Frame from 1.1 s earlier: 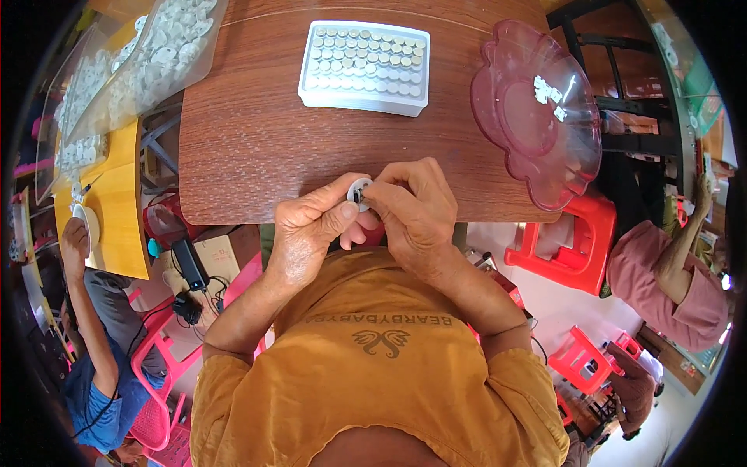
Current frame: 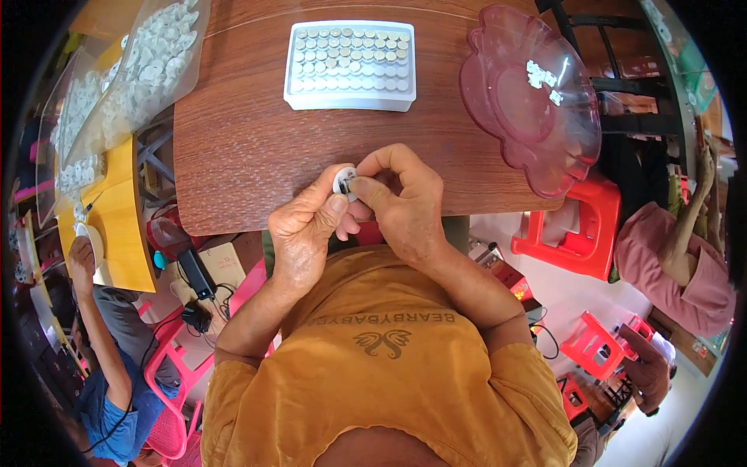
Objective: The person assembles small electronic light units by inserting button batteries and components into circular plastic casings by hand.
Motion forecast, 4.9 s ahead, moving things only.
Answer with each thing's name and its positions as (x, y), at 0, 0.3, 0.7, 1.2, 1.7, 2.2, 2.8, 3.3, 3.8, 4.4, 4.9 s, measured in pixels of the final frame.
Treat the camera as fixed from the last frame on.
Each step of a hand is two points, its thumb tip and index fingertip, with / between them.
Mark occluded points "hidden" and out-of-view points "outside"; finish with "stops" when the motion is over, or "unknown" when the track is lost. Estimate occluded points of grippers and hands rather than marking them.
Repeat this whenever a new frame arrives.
round white plastic light casing: (345, 183) (344, 181) (338, 179) (338, 178) (340, 180) (339, 183) (340, 187) (338, 185) (329, 189) (330, 182) (332, 181)
left hand: (343, 196)/(347, 164) (342, 194)/(345, 163) (334, 189)/(341, 161) (333, 189)/(339, 159) (330, 188)/(340, 159) (327, 193)/(338, 164) (325, 195)/(337, 167) (325, 196)/(336, 167) (323, 185)/(333, 171) (323, 177)/(333, 164) (325, 179)/(334, 163)
right hand: (356, 182)/(366, 177) (355, 176)/(364, 173) (346, 178)/(356, 173) (349, 174)/(360, 172) (352, 178)/(360, 171) (352, 182)/(359, 175) (349, 188)/(360, 181) (349, 185)/(357, 181) (348, 191)/(353, 187) (573, 107)/(573, 99) (546, 109)/(548, 103)

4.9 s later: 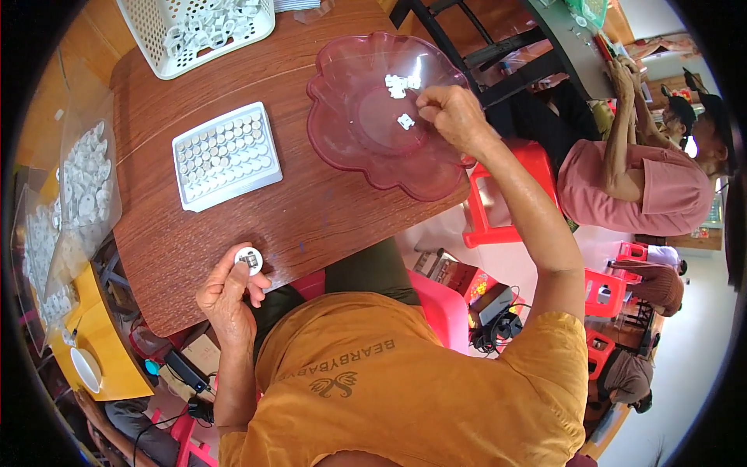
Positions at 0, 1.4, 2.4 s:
round white plastic light casing: (247, 260) (260, 230) (251, 244)
small white plastic battery cover: (405, 120) (286, 237) (270, 258)
left hand: (240, 260)/(245, 244) (261, 245)/(260, 216) (271, 265)/(247, 230)
right hand: (421, 112)/(422, 106) (302, 230)/(300, 214) (286, 253)/(280, 245)

